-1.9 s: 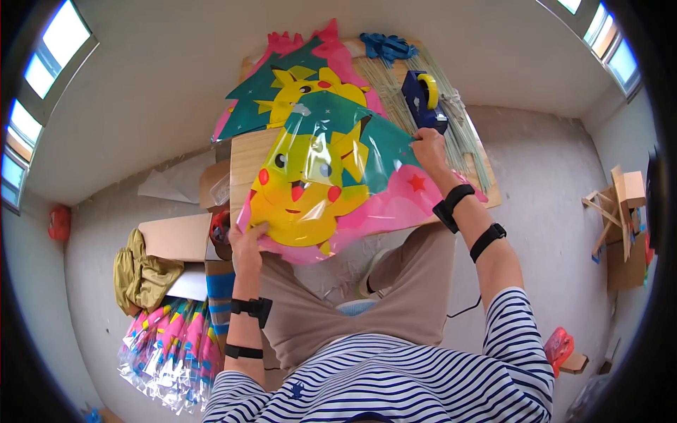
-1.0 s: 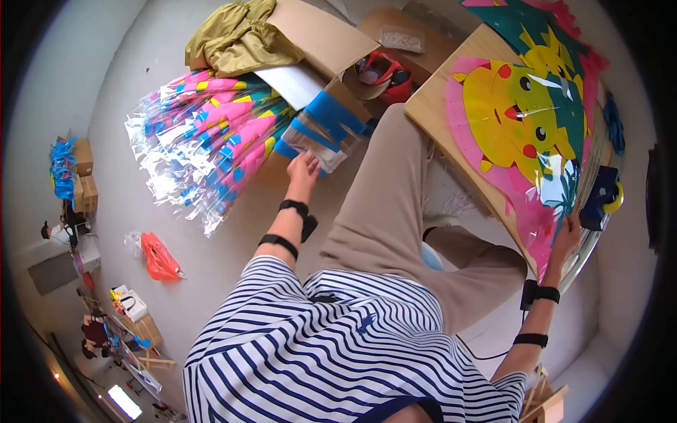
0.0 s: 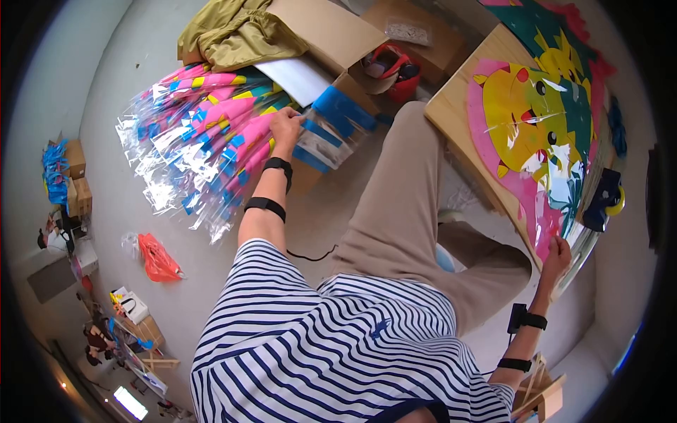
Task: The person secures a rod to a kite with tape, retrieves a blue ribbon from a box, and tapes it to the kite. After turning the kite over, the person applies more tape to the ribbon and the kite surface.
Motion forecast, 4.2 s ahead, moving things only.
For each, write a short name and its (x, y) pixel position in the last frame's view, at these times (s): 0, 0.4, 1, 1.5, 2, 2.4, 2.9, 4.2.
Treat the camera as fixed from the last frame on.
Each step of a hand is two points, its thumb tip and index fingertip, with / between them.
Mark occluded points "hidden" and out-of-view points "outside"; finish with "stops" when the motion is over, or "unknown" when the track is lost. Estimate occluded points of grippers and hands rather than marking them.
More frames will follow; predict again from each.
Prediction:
blue ribbon: hidden (322, 110) (516, 230) (545, 252) (549, 259) (563, 247) (552, 252) (558, 287)
blue ribbon: hidden (322, 110) (515, 228) (545, 250) (551, 225) (543, 229) (557, 239) (558, 287)
left hand: (304, 117)/(298, 117) (317, 99)/(314, 102) (546, 201)/(536, 191) (570, 236)/(568, 228) (549, 223)/(539, 230) (552, 242)/(549, 240) (574, 233)/(572, 223) (564, 273)/(569, 265)
right hand: (555, 238)/(555, 236) (545, 204)/(546, 199) (532, 234)/(530, 232) (536, 257)/(536, 247) (554, 259)/(550, 260) (555, 247)/(561, 245) (541, 255)/(539, 255) (542, 290)/(539, 288)

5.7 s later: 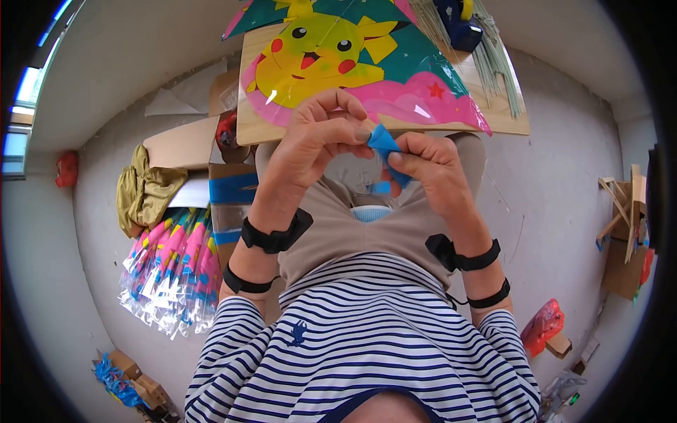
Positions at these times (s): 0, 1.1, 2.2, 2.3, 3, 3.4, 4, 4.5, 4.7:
Pikachu kite: (344, 69) (344, 69) (344, 69) (344, 69) (344, 69) (344, 69) (345, 59) (345, 49) (349, 49)
blue ribbon: (386, 153) (470, 165) (511, 274) (524, 219) (492, 185) (473, 175) (500, 155) (468, 143) (465, 141)
blue ribbon: (383, 146) (341, 28) (336, 35) (345, 37) (328, 21) stops
left hand: (361, 126)/(359, 113) outside (349, 33)/(343, 12) (352, 34)/(347, 12) (471, 146)/(481, 134) (477, 127)/(477, 122) (378, 98)/(362, 65) (378, 90)/(366, 59) (435, 124)/(445, 95)
right hand: (391, 156)/(385, 163) (508, 156)/(505, 159) (536, 242)/(535, 243) (531, 196)/(528, 197) (486, 157)/(472, 173) (477, 161)/(473, 156) (504, 131)/(500, 133) (465, 121)/(466, 129) (462, 119)/(466, 127)

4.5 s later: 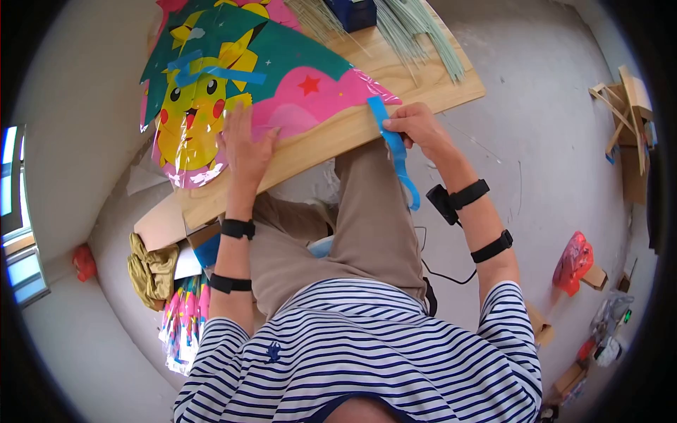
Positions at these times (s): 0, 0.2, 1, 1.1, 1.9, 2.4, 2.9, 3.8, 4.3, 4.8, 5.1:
blue ribbon: (396, 148) (394, 145) (393, 144) (392, 144) (394, 143) (392, 136) (389, 132) (389, 131) (384, 125) stops
left hand: (275, 131)/(249, 105) (341, 149)/(339, 112) (377, 156)/(379, 114) (378, 156)/(379, 113) (377, 151)/(377, 112) stops
right hand: (384, 122)/(389, 131) (381, 120)/(390, 127) (381, 120)/(393, 128) (381, 120)/(394, 128) (399, 144)/(398, 145) (481, 181)/(483, 176) (496, 158)/(497, 159) (390, 12)/(392, 16) outside outside/(359, 3) (363, 7)/(367, 5)

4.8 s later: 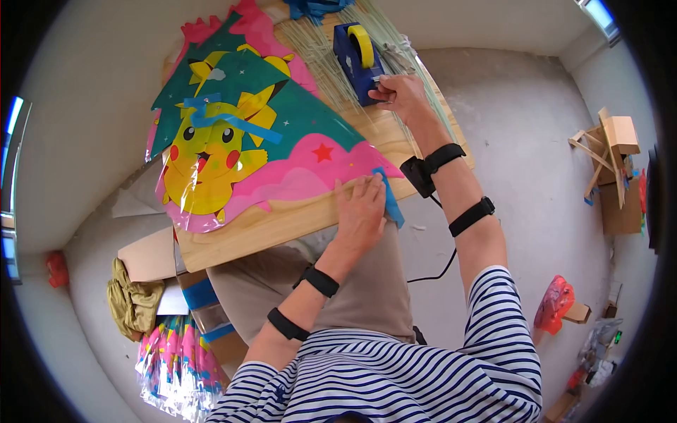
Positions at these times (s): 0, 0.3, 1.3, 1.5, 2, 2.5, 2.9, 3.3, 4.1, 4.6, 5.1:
piece of clear tape: hidden (382, 88) (380, 90) (381, 89) (371, 126) (361, 150) (357, 158) (355, 160) (356, 159) hidden hidden
right hand: (380, 78)/(379, 81) (383, 87)/(385, 84) (383, 92)/(383, 93) (378, 88)/(379, 91) (376, 129)/(379, 128) (378, 150)/(378, 150) (374, 157)/(373, 157) (372, 159)/(369, 159) (373, 155)/(369, 153) (370, 136)/(371, 131) (385, 170)/(389, 165)

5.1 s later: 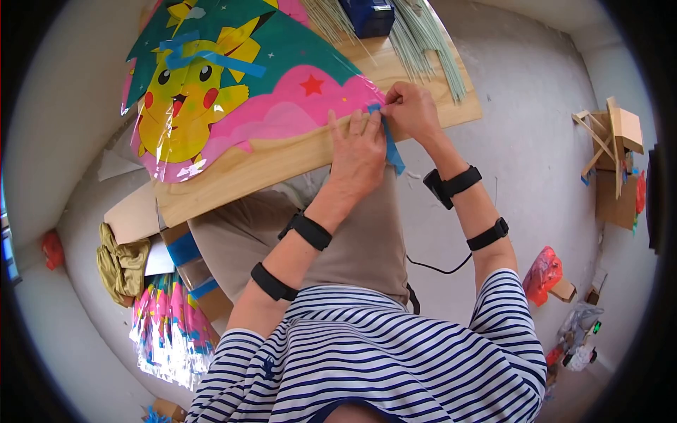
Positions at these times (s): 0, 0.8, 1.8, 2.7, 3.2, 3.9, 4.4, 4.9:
Pikachu kite: (233, 87) (232, 87) (235, 91) (251, 90) (219, 116) (232, 116) (234, 97) (215, 118)
blue ribbon: (390, 146) (389, 143) (410, 126) (275, 224) stops
blue ribbon: (205, 56) (205, 56) (205, 56) (203, 75) (202, 140) (234, 138) (330, 95) (287, 107)
left hand: (377, 151)/(378, 126) (377, 152)/(380, 129) (265, 190)/(235, 157) (222, 100)/(217, 86) (246, 160)/(239, 150) (189, 165)/(182, 159) (200, 155)/(192, 144) (157, 184)/(159, 179)
right hand: (383, 108)/(388, 103) (373, 94)/(386, 92) (430, 36)/(432, 34) (270, 134)/(272, 110) (226, 111)/(225, 127) (256, 176)/(260, 172) (329, 98)/(324, 85) (320, 153)/(317, 145)

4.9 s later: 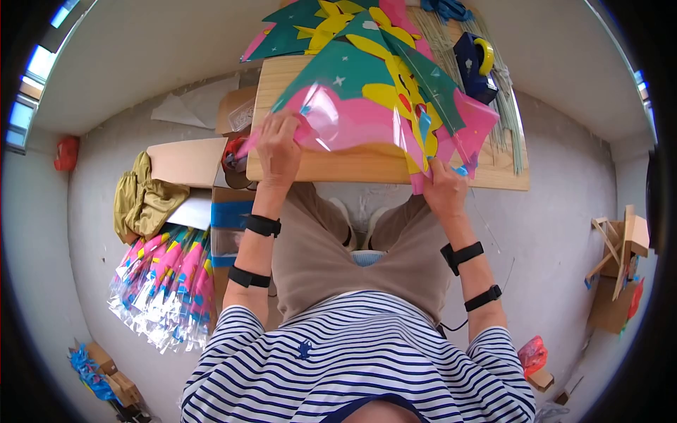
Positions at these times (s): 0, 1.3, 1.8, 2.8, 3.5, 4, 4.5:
Pikachu kite: (381, 106) (388, 117) (408, 115) (403, 120) stops
blue ribbon: (425, 127) (396, 130) (435, 122) (369, 194) (364, 210) (381, 204) (374, 208)
left hand: (289, 128)/(297, 124) (316, 179)/(304, 150) (332, 196)/(316, 159) (365, 214)/(378, 205) (342, 232)/(347, 223) (306, 217)/(312, 221) (354, 197)/(371, 200)
right hand: (431, 170)/(432, 164) (391, 147)/(396, 130) (432, 130)/(438, 116) (368, 193)/(362, 206) (390, 188)/(383, 184) (398, 210)/(393, 212) (366, 211)/(373, 204)

